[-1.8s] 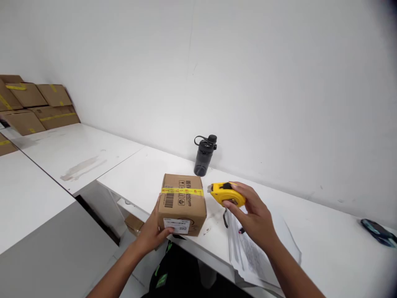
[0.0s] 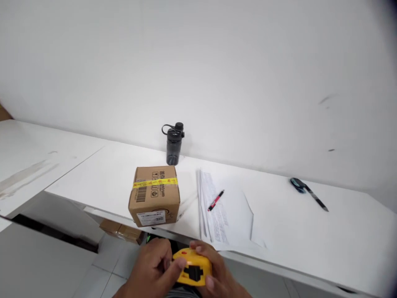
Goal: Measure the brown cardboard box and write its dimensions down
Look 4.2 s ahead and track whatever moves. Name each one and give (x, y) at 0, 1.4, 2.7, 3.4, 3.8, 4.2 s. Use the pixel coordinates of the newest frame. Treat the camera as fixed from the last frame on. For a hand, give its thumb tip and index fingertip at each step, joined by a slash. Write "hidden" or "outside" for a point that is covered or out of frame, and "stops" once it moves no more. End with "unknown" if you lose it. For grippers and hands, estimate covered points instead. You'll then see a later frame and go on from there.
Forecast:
yellow tape measure: (192, 267) (208, 226) (207, 226) (208, 226) (210, 231) (206, 234)
red and black pen: (216, 200) (257, 220) (254, 222) (257, 224) (257, 227) (230, 216)
left hand: (179, 261)/(161, 273) (214, 231)/(214, 222) (216, 230)/(215, 223) (216, 229)/(215, 223) (218, 236)/(214, 228) (219, 245)/(213, 232)
right hand: (199, 282)/(204, 254) (230, 212)/(240, 227) (230, 215)/(246, 228) (232, 213)/(248, 228) (232, 216)/(239, 232) (234, 214)/(235, 205)

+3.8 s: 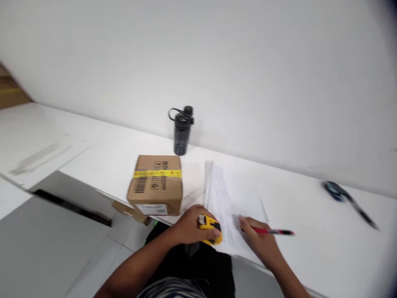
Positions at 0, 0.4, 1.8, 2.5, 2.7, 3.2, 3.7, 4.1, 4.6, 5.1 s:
brown cardboard box: (157, 185) (157, 185) (157, 185) (157, 185) (157, 185) (157, 185) (141, 190) (160, 192) stops
yellow tape measure: (211, 228) (207, 231) (190, 173) (147, 244) (147, 215) (177, 216) (194, 176) (151, 171) (195, 184) (193, 184)
red and black pen: (268, 231) (237, 214) (222, 226) (222, 226) (222, 226) (222, 226) (222, 226) (222, 226) (222, 226) hidden
left hand: (220, 235)/(217, 225) (220, 246)/(215, 230) (130, 176)/(123, 186) (157, 148)/(150, 154) (161, 160)/(153, 166) (155, 164)/(166, 167) (120, 211)/(113, 181) (104, 199)/(115, 183) (110, 173)/(103, 187) (132, 177)/(124, 189)
right hand: (239, 215)/(245, 232) (241, 212)/(244, 202) (191, 180)/(195, 156) (127, 267)/(133, 254) (130, 230)/(139, 208) (169, 221)/(198, 215) (194, 181)/(195, 173) (148, 184)/(163, 160) (195, 194)/(203, 169) (194, 192)/(197, 171)

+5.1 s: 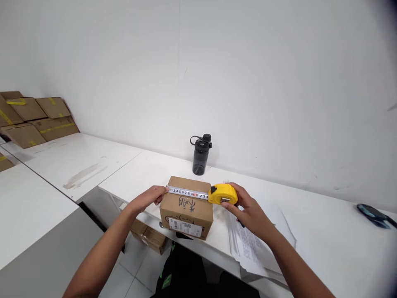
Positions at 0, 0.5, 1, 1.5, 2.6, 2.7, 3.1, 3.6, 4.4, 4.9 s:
yellow tape measure: (223, 195) (228, 198) (228, 197) (231, 198) (230, 198) stops
right hand: (224, 201)/(224, 184) (229, 206)/(228, 189) (230, 206)/(228, 189) (232, 207)/(231, 190) stops

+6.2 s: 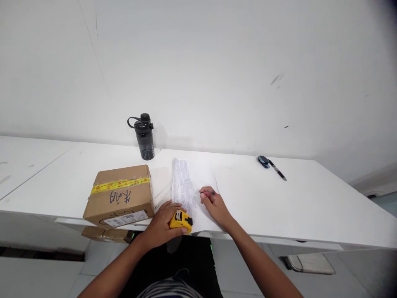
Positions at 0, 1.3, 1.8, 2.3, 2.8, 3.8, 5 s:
yellow tape measure: (181, 220) (182, 221) (181, 220) (180, 220) (180, 220) (161, 233) (153, 229)
red and black pen: (208, 194) (215, 208) (216, 208) (216, 208) (217, 206) (182, 195) (182, 195)
left hand: (187, 231)/(186, 213) (187, 233)/(182, 214) (186, 233)/(182, 213) (184, 228)/(181, 212) (184, 229)/(181, 212) (160, 240)/(165, 235) (152, 235)/(156, 226)
right hand: (201, 192)/(198, 195) (195, 200)/(202, 214) (197, 200)/(203, 214) (197, 199)/(201, 213) (198, 199)/(201, 212) (169, 251)/(169, 238) (188, 234)/(185, 218)

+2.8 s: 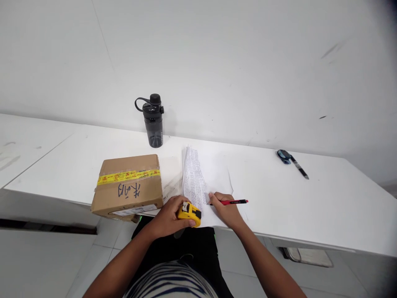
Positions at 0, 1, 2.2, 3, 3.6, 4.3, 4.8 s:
yellow tape measure: (190, 214) (172, 231) (164, 227) (177, 256) (176, 251) (176, 239) (158, 237)
red and black pen: (230, 202) (189, 195) stops
left hand: (194, 224)/(190, 205) (171, 238)/(177, 234) (163, 233)/(168, 225) (172, 287)/(174, 232) (174, 279)/(172, 231) (170, 256)/(165, 222) (144, 236)/(136, 226)
right hand: (209, 193)/(211, 206) (182, 252)/(182, 239) (203, 236)/(202, 220) (177, 290)/(177, 236) (172, 275)/(178, 232) (172, 253)/(176, 228) (167, 239)/(149, 229)

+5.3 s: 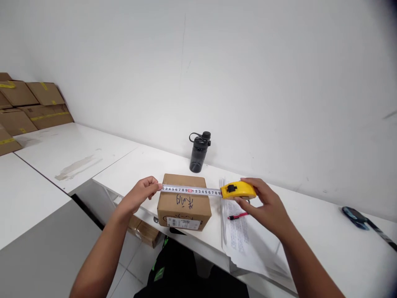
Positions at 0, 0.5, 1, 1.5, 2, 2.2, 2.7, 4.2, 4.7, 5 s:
yellow tape measure: (238, 190) (220, 190) (227, 207) (189, 220) (218, 219) (218, 218) (203, 185) (219, 192) stops
left hand: (164, 186)/(155, 191) (168, 186)/(161, 194) (158, 172)/(151, 182) (194, 176)/(185, 182) (203, 187)/(195, 191) (204, 222)/(201, 193) (165, 222)/(156, 196) unknown
right hand: (237, 198)/(238, 183) (222, 195)/(217, 179) (226, 215)/(227, 197) (186, 222)/(180, 209) (211, 227)/(231, 209) (214, 222)/(228, 210) (203, 195)/(207, 173) (219, 200)/(215, 181) (221, 201)/(217, 182) (222, 201)/(218, 183)

